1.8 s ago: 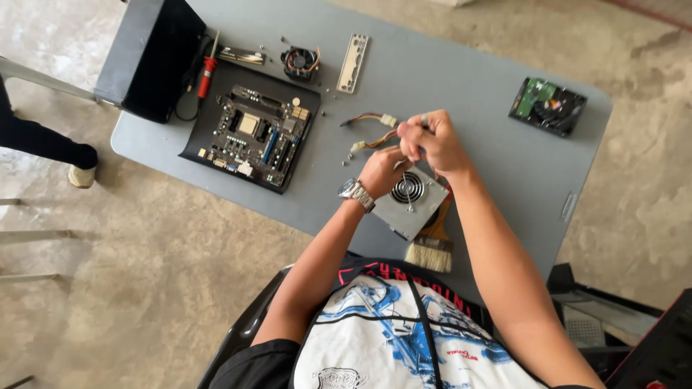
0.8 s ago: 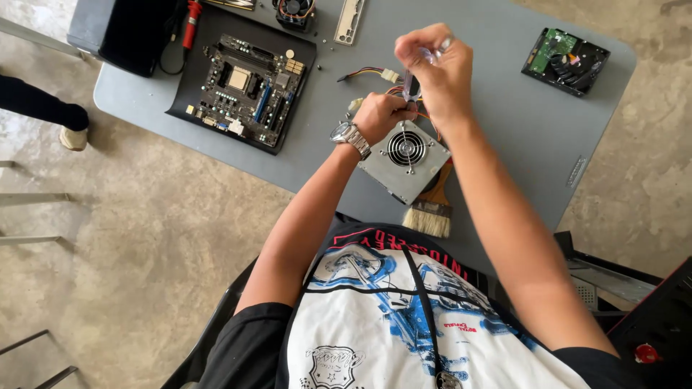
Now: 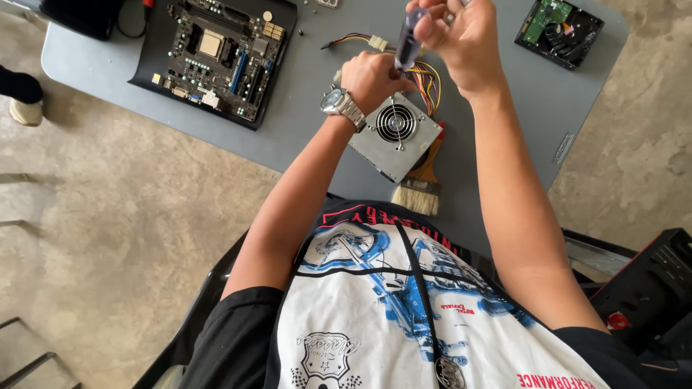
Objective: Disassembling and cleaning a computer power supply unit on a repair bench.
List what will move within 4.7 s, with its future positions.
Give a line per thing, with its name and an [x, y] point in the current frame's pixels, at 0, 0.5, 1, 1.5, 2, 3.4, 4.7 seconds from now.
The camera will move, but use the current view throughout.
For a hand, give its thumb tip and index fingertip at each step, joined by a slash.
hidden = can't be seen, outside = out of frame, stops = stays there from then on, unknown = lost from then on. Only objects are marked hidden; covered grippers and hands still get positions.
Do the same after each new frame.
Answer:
screwdriver with clear purple handle: [408, 49] [423, 68] [430, 43] [428, 45] [411, 44] [433, 178] [400, 123]
left hand: [415, 87]/[391, 82] [418, 89]/[396, 85] [421, 83]/[397, 83] [421, 90]/[403, 87] [412, 93]/[401, 87] [388, 106]/[395, 99] [370, 131]/[372, 113]
right hand: [420, 23]/[427, 12] [436, 39]/[440, 18] [420, 45]/[426, 8] [396, 49]/[422, 5] [378, 53]/[414, 15] [410, 163]/[429, 162] [388, 124]/[414, 111]

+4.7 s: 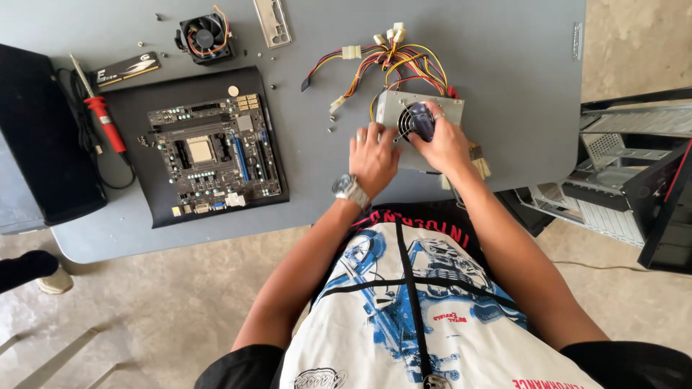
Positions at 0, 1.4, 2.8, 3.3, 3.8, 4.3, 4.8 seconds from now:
screwdriver with clear purple handle: [424, 125] [391, 130] [392, 147] [392, 148] [389, 143] [374, 144] [404, 145]
round wire fan grille: [411, 124] [390, 145] [384, 151] [384, 151] [381, 147] [325, 145] [291, 125]
left hand: [399, 148]/[393, 133] [375, 143]/[374, 138] [346, 119]/[337, 110] [328, 114]/[325, 115] [319, 144]/[305, 137] [323, 161]/[326, 156] [295, 137]/[284, 133]
right hand: [413, 133]/[430, 106] [383, 153]/[394, 130] [388, 156]/[391, 134] [388, 156]/[391, 134] [385, 153]/[390, 133] [352, 144]/[356, 136] [381, 146]/[386, 144]

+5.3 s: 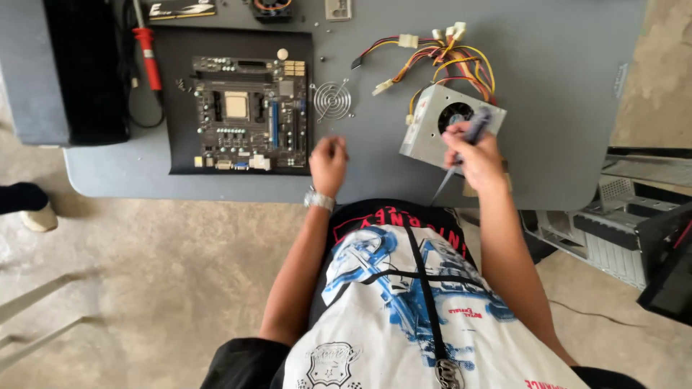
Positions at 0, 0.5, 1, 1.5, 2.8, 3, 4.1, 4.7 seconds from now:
screwdriver with clear purple handle: [465, 146] [675, 212] [629, 165] [588, 86] [556, 96] [603, 117] [600, 123] [610, 99]
grey power supply unit with cables: [453, 129] [465, 133] [445, 146] stops
left hand: [344, 142]/[347, 142] [502, 122]/[502, 100] [495, 139]/[482, 107] [491, 135]/[484, 109] [502, 116]/[492, 109] [522, 113]/[502, 115] [505, 108]/[494, 112] [520, 105]/[500, 110]
right hand: [451, 134]/[455, 132] outside [615, 143]/[623, 155] [566, 65]/[574, 82] [520, 121]/[535, 114] [627, 115]/[630, 66] [574, 130]/[595, 97] [575, 107]/[639, 47]

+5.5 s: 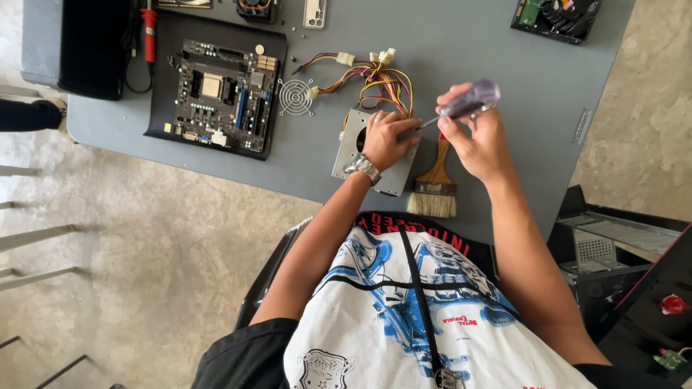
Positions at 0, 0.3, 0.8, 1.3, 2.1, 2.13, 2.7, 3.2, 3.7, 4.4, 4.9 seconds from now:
screwdriver with clear purple handle: [460, 107] [508, 131] [539, 134] [436, 92] [430, 103] [431, 103] [421, 107] [370, 97] [365, 93] [313, 65] [316, 38]
left hand: [416, 138]/[419, 120] [421, 134]/[420, 126] [401, 123]/[398, 123] [323, 175]/[327, 167] [370, 123]/[370, 108] [369, 122]/[370, 108] [365, 123]/[369, 109] [361, 123]/[365, 110] [361, 110]/[357, 109] [358, 101]/[339, 96] [360, 90]/[348, 85]
right hand: [441, 116]/[449, 96] [492, 128]/[504, 117] [540, 124]/[548, 119] [429, 86]/[440, 81] [420, 94]/[435, 89] [420, 96]/[435, 91] [404, 100]/[425, 96] [345, 94]/[358, 84] [344, 105]/[341, 94] [307, 19]/[329, 25] [305, 50]/[334, 40]

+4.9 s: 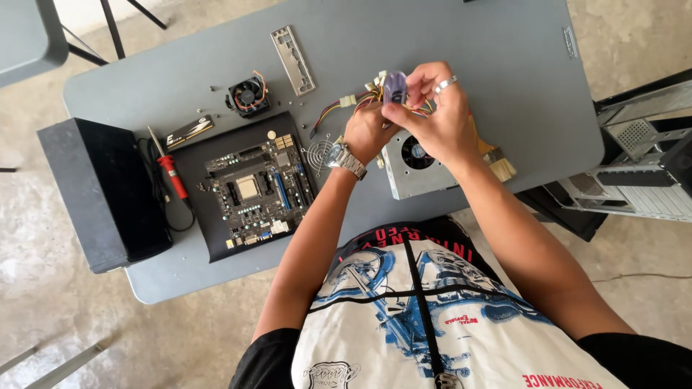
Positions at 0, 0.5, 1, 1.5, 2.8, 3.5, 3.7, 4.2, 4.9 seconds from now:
screwdriver with clear purple handle: [394, 93] [411, 105] [424, 120] [439, 127] [439, 128] [435, 125] [456, 116] [487, 116] [483, 173]
left hand: [403, 119]/[387, 121] [401, 129]/[390, 129] [409, 135]/[392, 135] [417, 141]/[399, 141] [409, 136]/[393, 139] [412, 138]/[395, 138] [392, 146]/[390, 135] [397, 144]/[404, 164] [365, 236]/[375, 239]
right hand: [389, 106]/[410, 86] [396, 107]/[423, 102] [415, 119]/[419, 108] [420, 118]/[440, 105] [444, 138]/[442, 73] [409, 126]/[424, 100] [440, 99]/[448, 92] [476, 90]/[484, 90] [481, 162]/[486, 158]

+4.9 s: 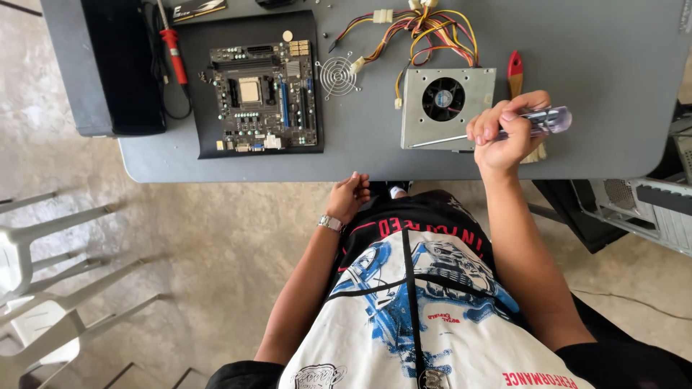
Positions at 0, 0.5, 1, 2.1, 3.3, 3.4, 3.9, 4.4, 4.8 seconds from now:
screwdriver with clear purple handle: [503, 130] [506, 136] [512, 139] [439, 165] [394, 161] [388, 161] [396, 157] [409, 138] [395, 149]
left hand: [358, 172]/[367, 178] [377, 173]/[385, 181] [392, 169]/[399, 175] [407, 157]/[406, 146] [412, 142]/[405, 142] [409, 144]/[402, 137] [411, 141]/[400, 132] stops
right hand: [505, 115]/[513, 112] [514, 124]/[519, 118] [529, 128]/[531, 125] [412, 164]/[421, 164] [402, 159]/[393, 145] [404, 145]/[384, 144] [415, 143]/[390, 127] [443, 111]/[404, 109] [404, 109]/[380, 122]

